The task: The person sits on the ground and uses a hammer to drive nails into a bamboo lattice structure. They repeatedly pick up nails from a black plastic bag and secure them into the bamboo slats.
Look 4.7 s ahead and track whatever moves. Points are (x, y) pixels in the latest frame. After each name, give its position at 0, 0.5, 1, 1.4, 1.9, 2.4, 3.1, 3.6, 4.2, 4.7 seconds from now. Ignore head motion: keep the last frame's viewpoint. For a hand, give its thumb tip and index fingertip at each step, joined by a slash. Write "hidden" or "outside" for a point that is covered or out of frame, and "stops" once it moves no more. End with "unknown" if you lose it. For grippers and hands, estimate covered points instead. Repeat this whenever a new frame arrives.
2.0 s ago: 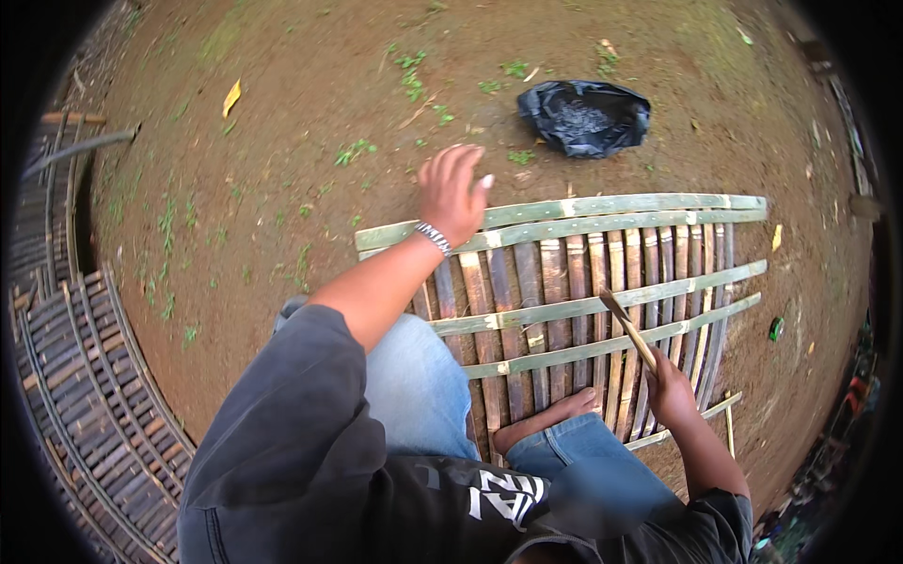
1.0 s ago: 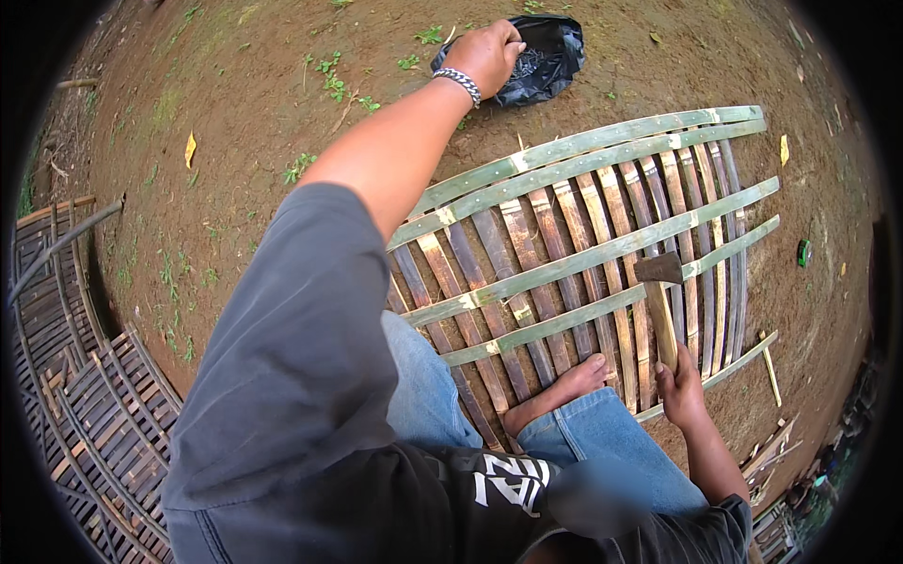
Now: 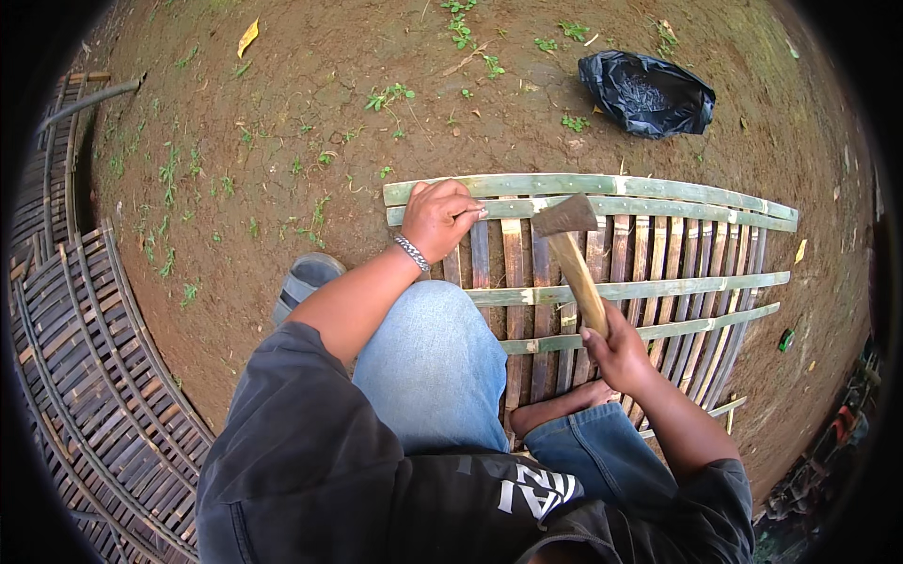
wooden-handled hatchet: (574, 259) (532, 243) (525, 240) (525, 239) (531, 232) (563, 243) (525, 245) (677, 337) (670, 353) (672, 349)
left hand: (480, 214)/(474, 211) (478, 215)/(472, 212) (478, 216)/(472, 214) (477, 217)/(473, 214) (454, 174)/(440, 134) (449, 176)/(434, 138) (450, 172)/(436, 134) (625, 126)/(630, 113) (623, 90)/(618, 83) (634, 91)/(635, 81)
right hand: (583, 334)/(590, 303) (554, 305)/(558, 267) (556, 299)/(556, 262) (560, 300)/(557, 259) (560, 299)/(558, 255) (552, 291)/(554, 250) (546, 288)/(548, 257) (682, 388)/(691, 361) (658, 403)/(669, 384) (656, 402)/(668, 383)

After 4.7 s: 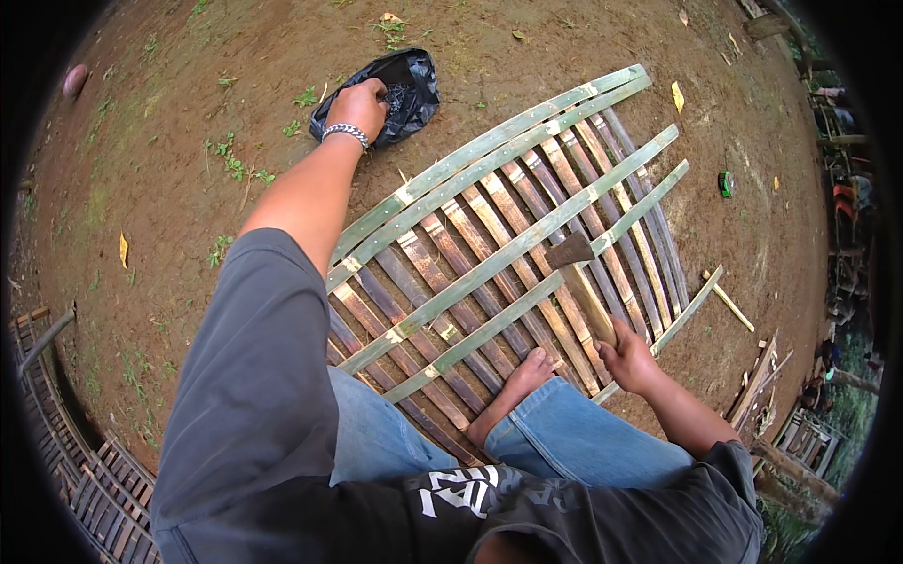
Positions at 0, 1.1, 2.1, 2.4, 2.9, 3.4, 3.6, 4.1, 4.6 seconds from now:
wooden-handled hatchet: (583, 288) (486, 277) (349, 306) (344, 306) (339, 305) (336, 301) (337, 310) (334, 295) (350, 298)
left hand: (385, 101)/(383, 91) (302, 313)/(299, 307) (307, 309)/(304, 311) (309, 309)/(305, 310) (308, 309)/(305, 310) (265, 281)/(248, 262) (278, 279)/(256, 260) stops
right hand: (597, 347)/(602, 320) (526, 330)/(520, 298) (403, 325)/(378, 301) (398, 326)/(373, 302) (395, 328)/(368, 303) (397, 328)/(364, 303) (396, 325)/(363, 303) (394, 315)/(359, 291) (383, 321)/(349, 300)

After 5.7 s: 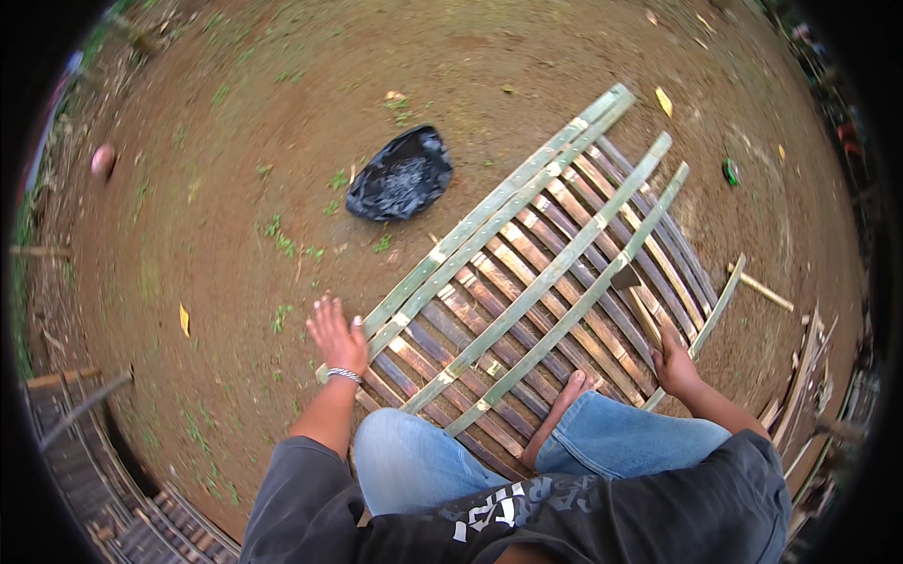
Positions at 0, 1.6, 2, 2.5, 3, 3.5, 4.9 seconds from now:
wooden-handled hatchet: (638, 307) (618, 174) (609, 172) (608, 167) (569, 271) (609, 271) (619, 260)
left hand: (356, 319)/(337, 298) (479, 247)/(459, 211) unknown
right hand: (653, 353)/(658, 327) (603, 205)/(607, 205) (597, 206)/(605, 206) (593, 202)/(601, 201) (587, 317)/(590, 304) (615, 317)/(622, 313) (619, 307)/(621, 300)

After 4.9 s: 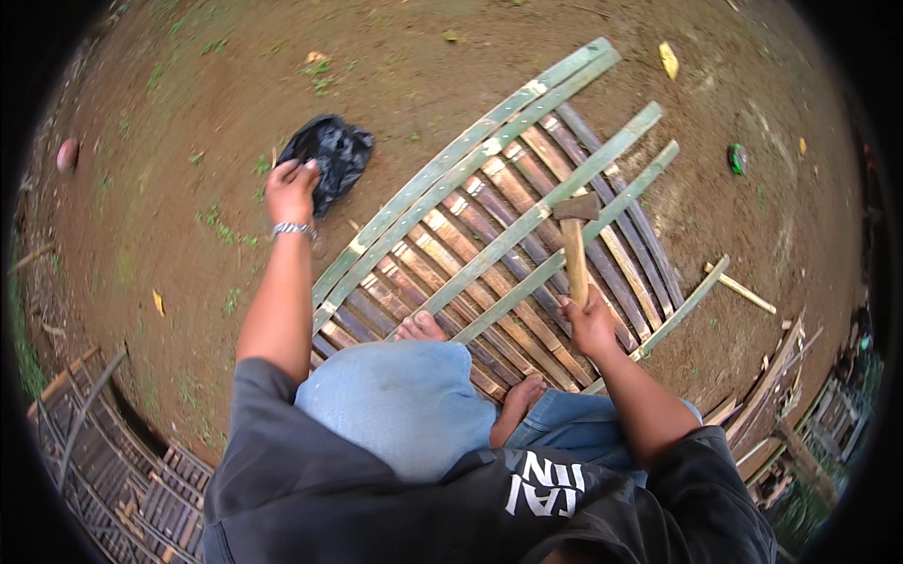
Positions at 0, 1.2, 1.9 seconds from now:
wooden-handled hatchet: (574, 245) (646, 180) (637, 181)
left hand: (307, 163)/(299, 162) (578, 168)/(576, 162) (581, 178)/(579, 173)
right hand: (563, 299)/(568, 289) (615, 198)/(616, 198) (608, 204)/(610, 203)

